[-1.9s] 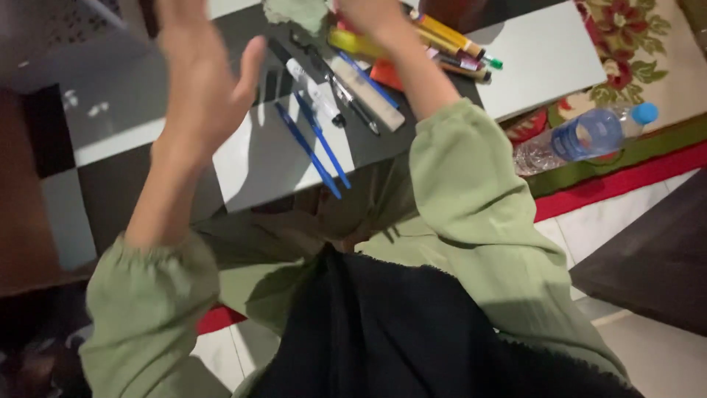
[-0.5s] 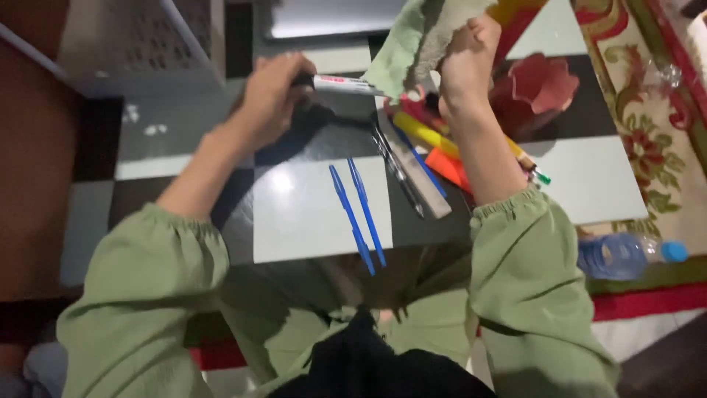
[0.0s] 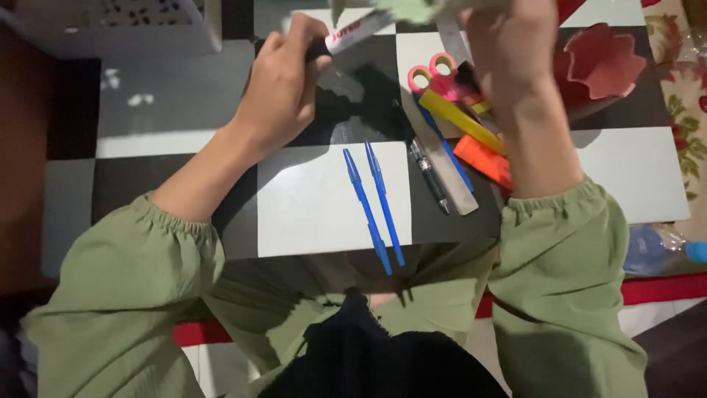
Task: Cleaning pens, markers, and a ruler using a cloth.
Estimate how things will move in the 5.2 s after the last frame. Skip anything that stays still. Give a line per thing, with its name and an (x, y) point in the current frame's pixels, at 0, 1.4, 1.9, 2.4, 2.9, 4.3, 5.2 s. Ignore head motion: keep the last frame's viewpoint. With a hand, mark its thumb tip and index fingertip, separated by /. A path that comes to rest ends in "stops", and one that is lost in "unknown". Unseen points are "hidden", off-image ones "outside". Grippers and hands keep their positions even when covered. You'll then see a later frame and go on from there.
light green cloth: (418, 9) (363, 93) (362, 97) (372, 116) (372, 69) (391, 65) (352, 78)
white marker with black cap: (345, 36) (342, 54) (331, 27) (323, 44) (352, 34) (346, 105) (315, 20)
left hand: (326, 60)/(323, 43) (329, 46)/(318, 39) (301, 19)/(306, 18) (320, 43)/(342, 57) (343, 68)/(353, 93) (357, 92)/(366, 90) (313, 38)/(315, 27)
right hand: (470, 6)/outside (357, 75)/(368, 57) (364, 54)/(360, 62) (356, 72)/(351, 85) (401, 26)/(360, 5) (409, 13)/(398, 23) (366, 80)/(346, 65)

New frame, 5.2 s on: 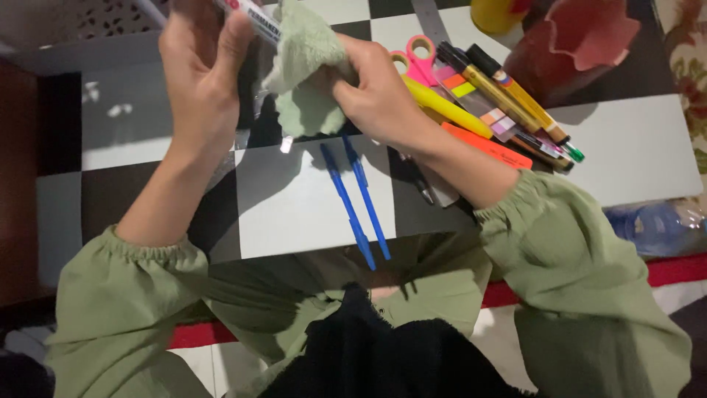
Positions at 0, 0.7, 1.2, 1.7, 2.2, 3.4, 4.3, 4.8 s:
light green cloth: (305, 72) (310, 44) (260, 32) (305, 1) (286, 11) (321, 12) (322, 46) (307, 27)
white marker with black cap: (252, 15) outside (558, 47) (606, 68) stops
yellow-orange marker with black cap: (517, 94) (517, 94) (517, 94) (502, 112) (548, 12) outside (301, 44) (308, 49)
left hand: (245, 35)/(248, 23) outside (573, 65)/(592, 43) (453, 81)/(467, 59) outside (254, 39)/(242, 26) (305, 72)/(306, 77) (305, 82)/(303, 82)
right hand: (320, 73)/(297, 59) (320, 36)/(297, 60) (267, 49)/(275, 46) (308, 90)/(289, 42) (342, 37)/outside (334, 46)/(312, 16) (332, 43)/(326, 34) outside/(347, 9)

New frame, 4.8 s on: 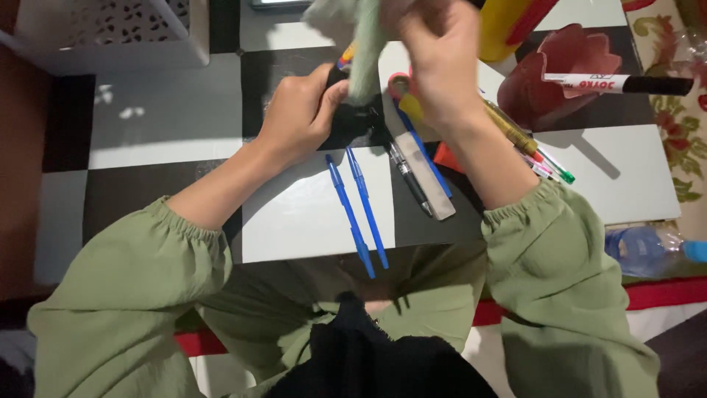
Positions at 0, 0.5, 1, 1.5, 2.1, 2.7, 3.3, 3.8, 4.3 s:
light green cloth: (356, 33) (386, 17) (345, 63) (334, 55) (349, 81) (328, 62) (373, 19) (343, 44) (351, 48)
yellow-orange marker with black cap: (348, 55) (352, 35) (290, 22) (294, 15) (314, 27) (348, 24) (343, 93) hidden hidden
left hand: (345, 83)/(341, 85) (326, 58)/(332, 55) (314, 43)/(329, 35) (313, 58)/(323, 32) (330, 72)/(339, 47) (359, 134)/(345, 85) (347, 108)/(352, 105) (332, 117)/(344, 91) (327, 117)/(340, 97)
right hand: (400, 8)/(392, 20) outside (343, 72)/(337, 62) (329, 95)/(321, 49) (341, 85)/(326, 47) (359, 88)/(347, 75) (385, 16)/(372, 8) (368, 28)/(358, 22) (369, 28)/(360, 24)

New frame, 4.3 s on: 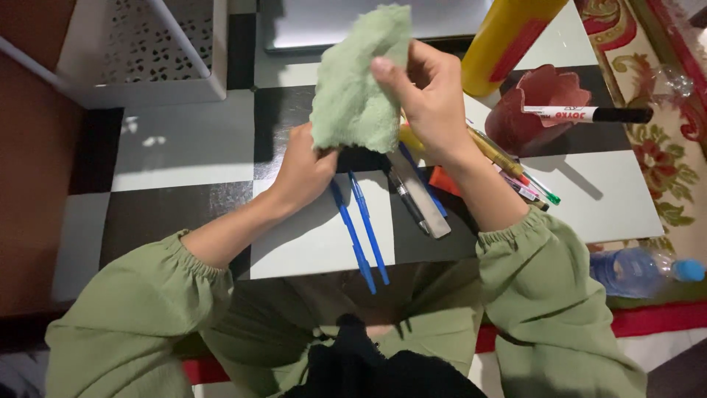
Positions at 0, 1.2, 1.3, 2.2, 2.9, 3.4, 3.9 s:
light green cloth: (360, 83) (344, 98) (347, 95) (346, 98) (319, 128) (316, 143) (328, 155)
yellow-orange marker with black cap: hidden hidden hidden (324, 169) (317, 66) (307, 72) (327, 90)
left hand: (337, 142)/(349, 125) (337, 147)/(347, 134) (335, 147)/(346, 134) (332, 117)/(333, 103) (319, 86)/(329, 73) (297, 73)/(306, 64) (332, 106)/(321, 75)
right hand: (376, 67)/(368, 63) (364, 87)/(364, 80) (365, 84)/(368, 79) (354, 101)/(348, 90) (334, 141)/(326, 125) (335, 153)/(321, 147) (338, 148)/(331, 140)

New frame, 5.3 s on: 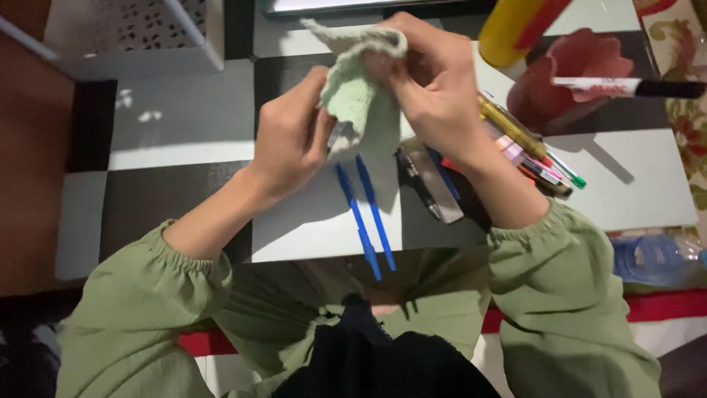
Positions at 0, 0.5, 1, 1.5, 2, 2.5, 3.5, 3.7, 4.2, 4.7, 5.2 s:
light green cloth: (360, 83) (476, 20) outside (382, 32) (482, 50) (467, 49) (376, 117) (380, 112) (355, 123) (350, 138) (353, 137)
yellow-orange marker with black cap: (340, 127) (437, 82) (645, 28) (617, 79) (613, 96) stops
gold marker with black cap: (508, 125) (508, 125) (508, 125) (508, 125) hidden hidden (318, 49) (313, 45) (314, 47) (290, 42) (307, 49)
left hand: (334, 108)/(341, 80) (452, 95)/(449, 74) outside (631, 64)/(624, 42) (428, 94)/(451, 69) (427, 78)/(455, 37) (291, 30)/(300, 33) (256, 2)/(276, 14) (266, 20)/(281, 24) outside/(249, 6) (268, 13)/(290, 22)
right hand: (374, 55)/(369, 60) outside/(498, 13) (422, 6)/(428, 1) (395, 39)/(396, 53) outside outside (362, 88)/(356, 76) (367, 76)/(366, 85) (345, 100)/(343, 93) (343, 96)/(345, 122) (343, 97)/(340, 113)

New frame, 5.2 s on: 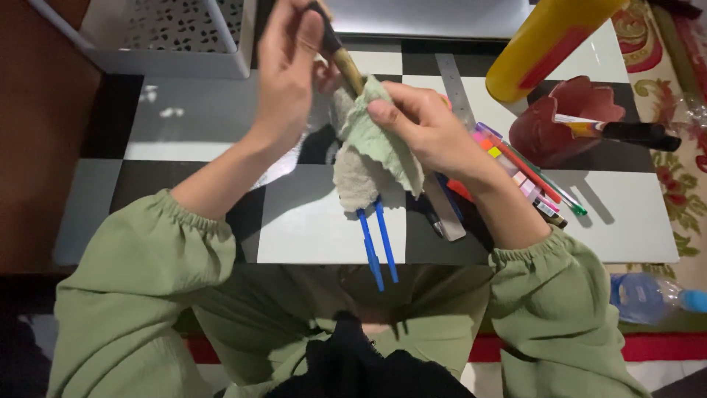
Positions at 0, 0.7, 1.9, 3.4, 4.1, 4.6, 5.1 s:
light green cloth: (373, 144) (398, 89) (386, 94) (391, 85) (390, 91) (391, 91) (399, 89)
gold marker with black cap: (344, 61) (403, 73) (360, 110) hidden hidden hidden (345, 118)
left hand: (316, 26)/(330, 37) (385, 130)/(374, 101) (359, 114)/(361, 139) (351, 132)/(374, 99) (359, 136)/(363, 100) (353, 124)/(365, 88) (370, 121)/(370, 75)
right hand: (371, 106)/(362, 122) (413, 63)/(393, 54) (390, 86)/(382, 74) (396, 73)/(392, 73) (394, 81)/(389, 80) (389, 85)/(386, 81) (400, 79)/(395, 83)

